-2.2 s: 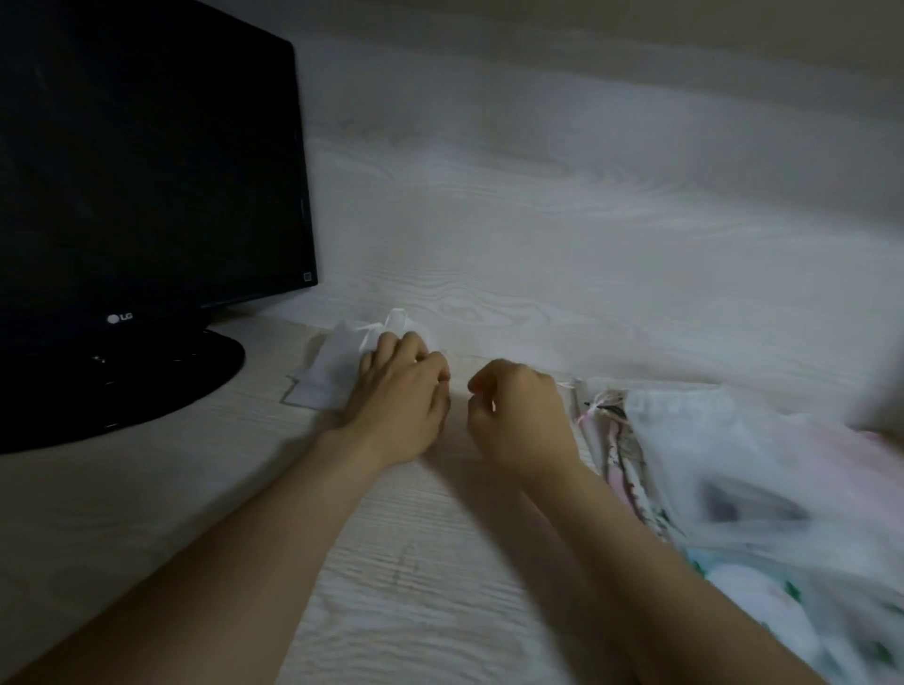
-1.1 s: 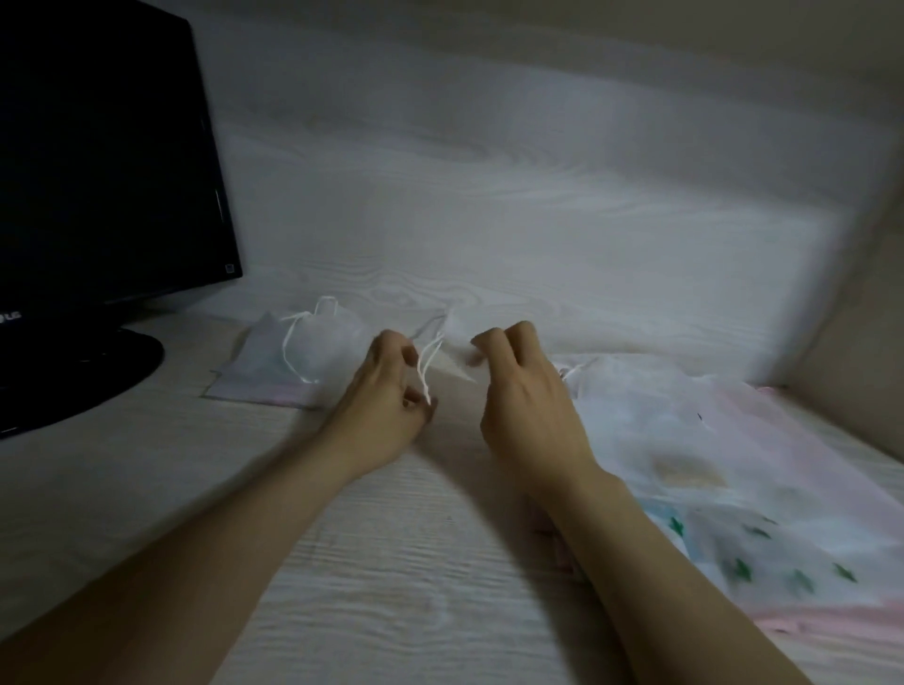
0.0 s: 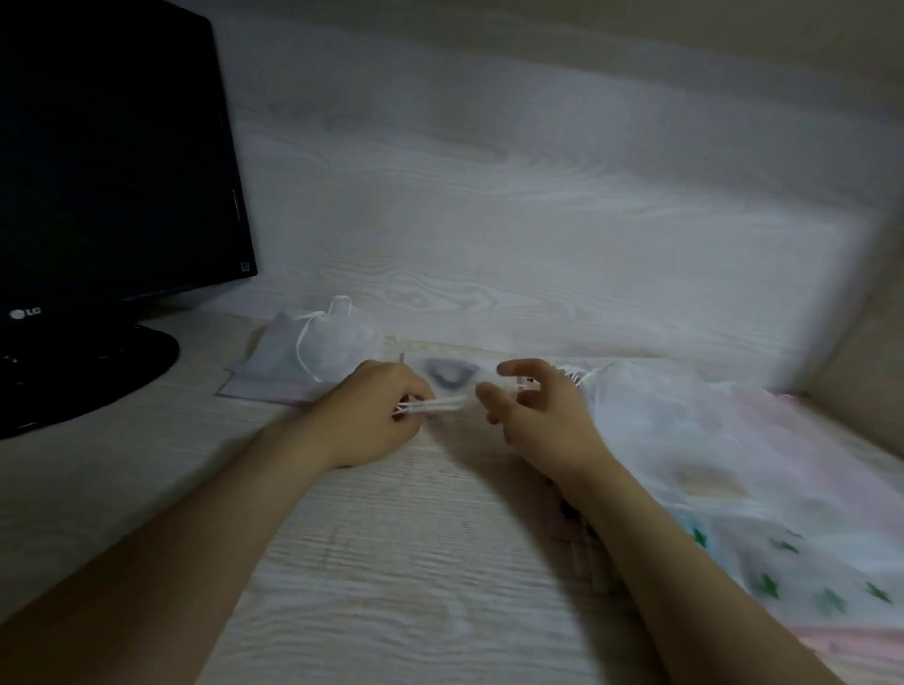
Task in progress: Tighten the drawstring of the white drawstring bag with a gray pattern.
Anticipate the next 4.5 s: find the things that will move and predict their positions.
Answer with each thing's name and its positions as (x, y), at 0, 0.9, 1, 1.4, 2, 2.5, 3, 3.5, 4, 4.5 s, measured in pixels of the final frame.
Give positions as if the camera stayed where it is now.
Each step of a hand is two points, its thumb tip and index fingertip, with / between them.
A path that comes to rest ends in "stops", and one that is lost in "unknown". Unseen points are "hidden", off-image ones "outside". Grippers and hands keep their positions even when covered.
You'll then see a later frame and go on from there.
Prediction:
sheer white drawstring bag with dark ring: (452, 384) (453, 376) (454, 374) (447, 373) (433, 384) (432, 386) (442, 387) (449, 383) (445, 394) (457, 387)
left hand: (416, 416)/(422, 424) (401, 353)/(382, 389) (405, 344)/(380, 382) (362, 336)/(369, 365) (373, 335)/(362, 352) (375, 325)/(353, 365) (412, 381)/(414, 387) (419, 353)/(417, 364) (434, 362)/(451, 353) (446, 395)/(460, 366)
right hand: (483, 383)/(495, 374) (534, 385)/(510, 371) (531, 383)/(514, 369) (551, 361)/(543, 359) (508, 393)/(479, 384) (508, 390)/(521, 409) (501, 412)/(504, 408) (516, 390)/(508, 377) (479, 401)/(469, 383) (463, 417)/(459, 423)

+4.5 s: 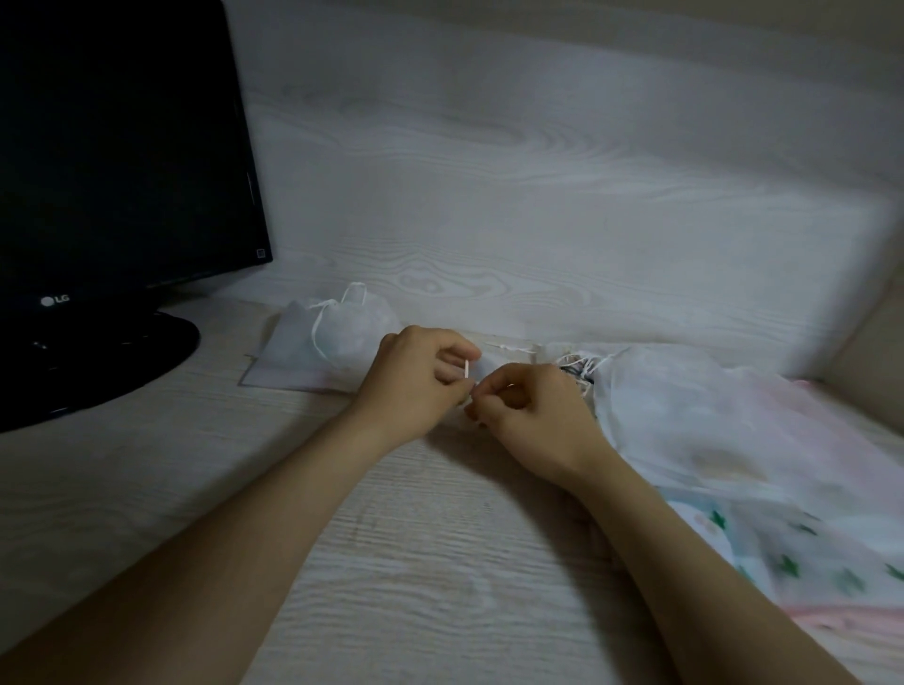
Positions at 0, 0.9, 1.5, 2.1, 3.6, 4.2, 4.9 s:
sheer white drawstring bag with dark ring: (479, 373) (489, 388) (486, 397) (482, 391) (493, 374) (459, 378) (480, 378)
left hand: (465, 381)/(478, 352) (490, 403)/(497, 377) (482, 407)/(491, 414) (488, 384)/(491, 393) (490, 369)/(475, 383) (426, 307)/(405, 311) (479, 382)/(453, 386)
right hand: (482, 402)/(478, 408) (517, 371)/(502, 377) (526, 368)/(494, 346) (471, 402)/(479, 365) (518, 362)/(499, 375) (499, 380)/(481, 383) (525, 378)/(504, 367)

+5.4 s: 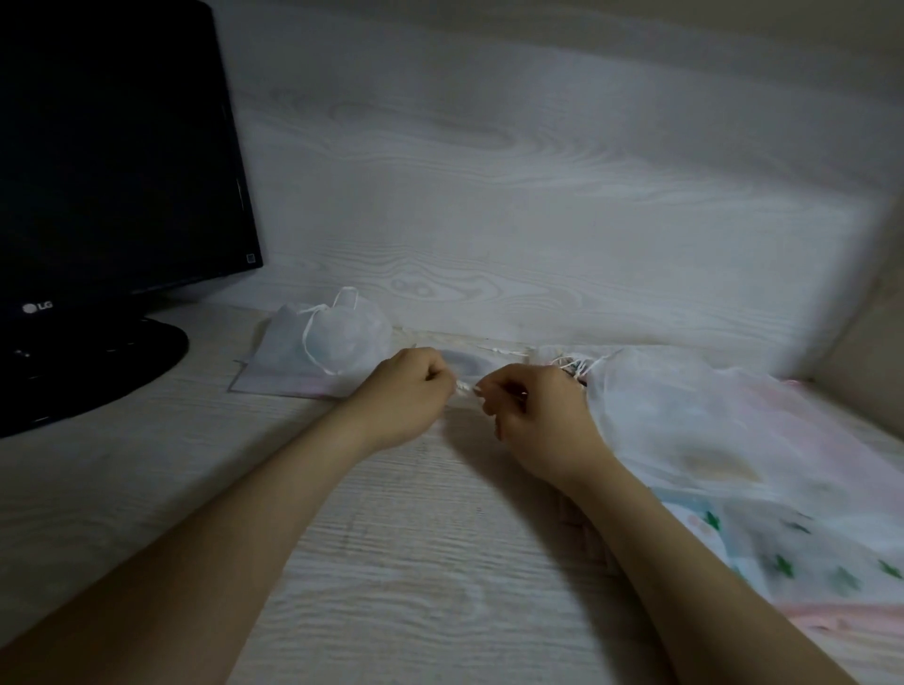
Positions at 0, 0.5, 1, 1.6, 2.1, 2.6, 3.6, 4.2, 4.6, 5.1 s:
sheer white drawstring bag with dark ring: (465, 376) (476, 379) (470, 384) (464, 393) (469, 396) (469, 390) (477, 393) (483, 398) (482, 392) (487, 403)
left hand: (449, 373)/(438, 392) (469, 358)/(460, 376) (444, 353)/(439, 384) (462, 338)/(447, 365) (475, 363)/(476, 385) (448, 360)/(446, 348) (478, 370)/(473, 378) (494, 372)/(500, 379) (472, 360)/(480, 383) (482, 383)/(482, 401)
right hand: (491, 388)/(481, 398) (494, 359)/(507, 390) (493, 372)/(507, 392) (470, 389)/(480, 409) (475, 374)/(475, 395) (508, 369)/(508, 382) (494, 370)/(496, 385) (503, 357)/(502, 365) (503, 370)/(509, 395) (493, 367)/(499, 386)

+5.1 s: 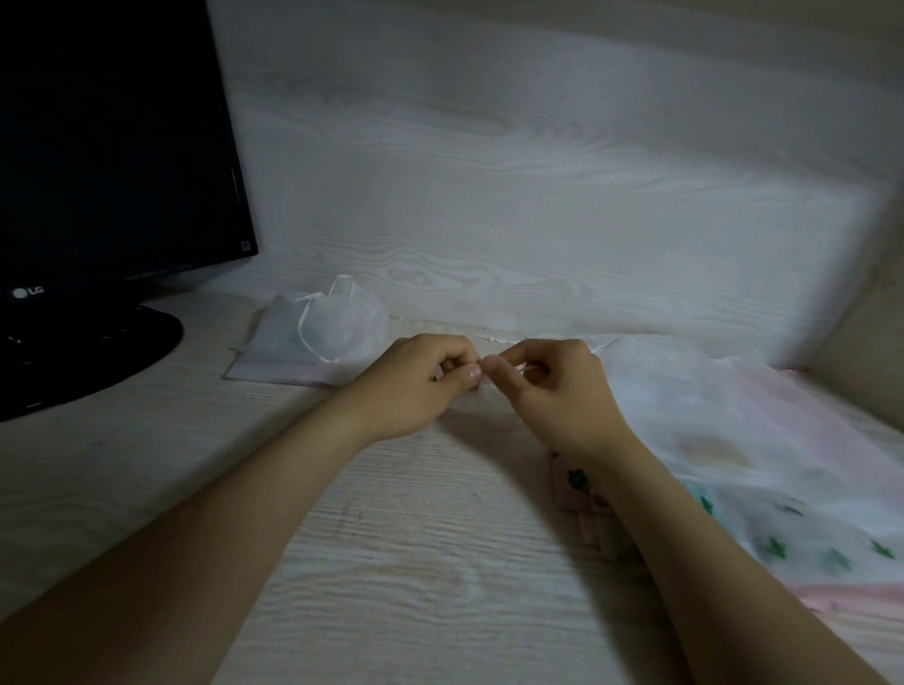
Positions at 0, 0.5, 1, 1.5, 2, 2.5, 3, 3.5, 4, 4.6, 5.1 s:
sheer white drawstring bag with dark ring: (483, 390) (485, 382) (490, 383) (489, 381) (480, 376) (479, 375) (475, 364) (478, 362) (475, 373) (479, 385) (484, 380)
left hand: (478, 370)/(478, 388) (473, 358)/(478, 380) (472, 395)/(481, 408) (489, 393)/(467, 417) (481, 378)/(473, 405) (475, 379)/(467, 406) (486, 388)/(483, 407) (481, 363)/(480, 375) (480, 355)/(483, 362) (467, 372)/(480, 374) (480, 380)/(480, 382)
right hand: (489, 354)/(495, 373) (506, 359)/(501, 372) (505, 362)/(499, 380) (532, 326)/(514, 303) (492, 381)/(485, 373) (472, 395)/(471, 377) (488, 385)/(473, 388) (492, 370)/(485, 367) (486, 366)/(488, 396) (489, 380)/(488, 386) (487, 379)/(479, 396)

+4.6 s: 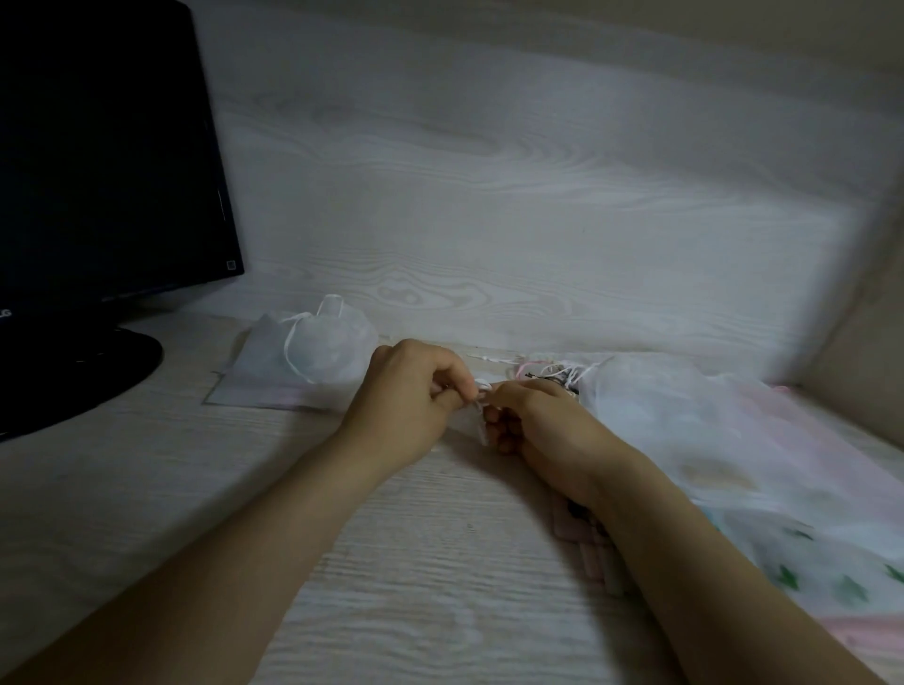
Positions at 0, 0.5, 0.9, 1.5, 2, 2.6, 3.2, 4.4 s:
sheer white drawstring bag with dark ring: (472, 407) (478, 402) (473, 391) (466, 402) (472, 391) (466, 398) (468, 400) (345, 353)
left hand: (460, 393)/(473, 396) (473, 401)/(473, 404) (471, 395)/(458, 415) (466, 374)/(440, 407) (474, 346)/(470, 374) (428, 369)/(405, 399) (426, 383)/(396, 395) (289, 277)/(266, 276)
right hand: (483, 401)/(481, 408) (481, 400)/(473, 419) (475, 394)/(463, 414) (481, 389)/(471, 401) (486, 382)/(475, 393) (506, 381)/(501, 367) (517, 387)/(500, 388) (397, 363)/(379, 335)

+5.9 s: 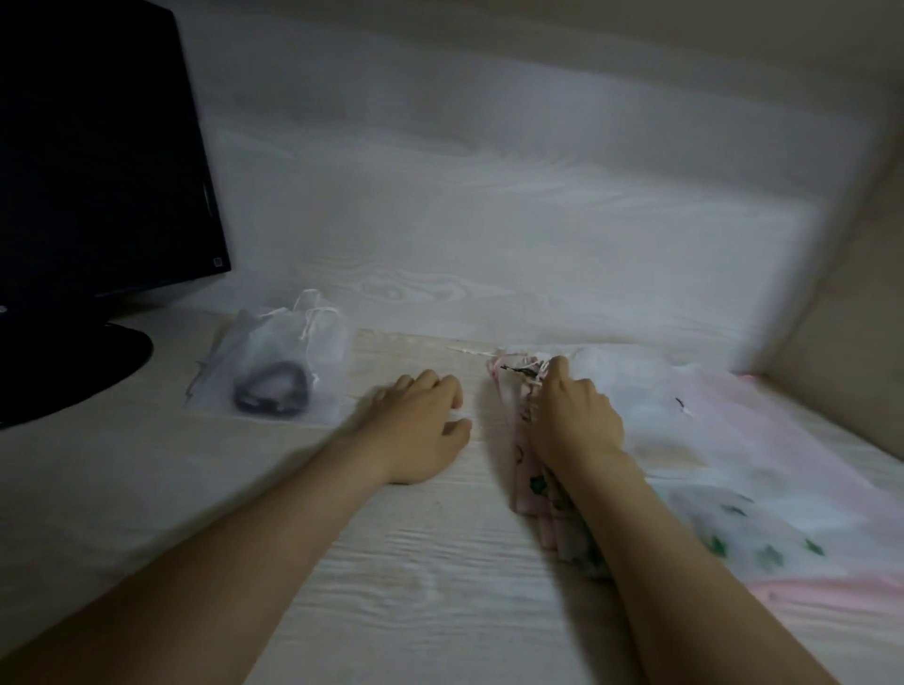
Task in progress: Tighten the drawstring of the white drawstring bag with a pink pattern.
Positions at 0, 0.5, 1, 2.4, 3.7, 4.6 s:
sheer white drawstring bag with tan patch: (643, 412) (524, 352) (441, 360) (438, 372) (433, 362) (444, 356)
left hand: (470, 419)/(458, 405) (461, 418)/(458, 395) (389, 362)/(411, 329) (401, 372)/(388, 396) (348, 315)/(352, 365) (338, 328)/(352, 333)
right hand: (541, 399)/(557, 377) (557, 373)/(549, 332) (500, 370)/(483, 361) (488, 372)/(478, 379) (531, 339)/(514, 356) (566, 329)/(538, 337)

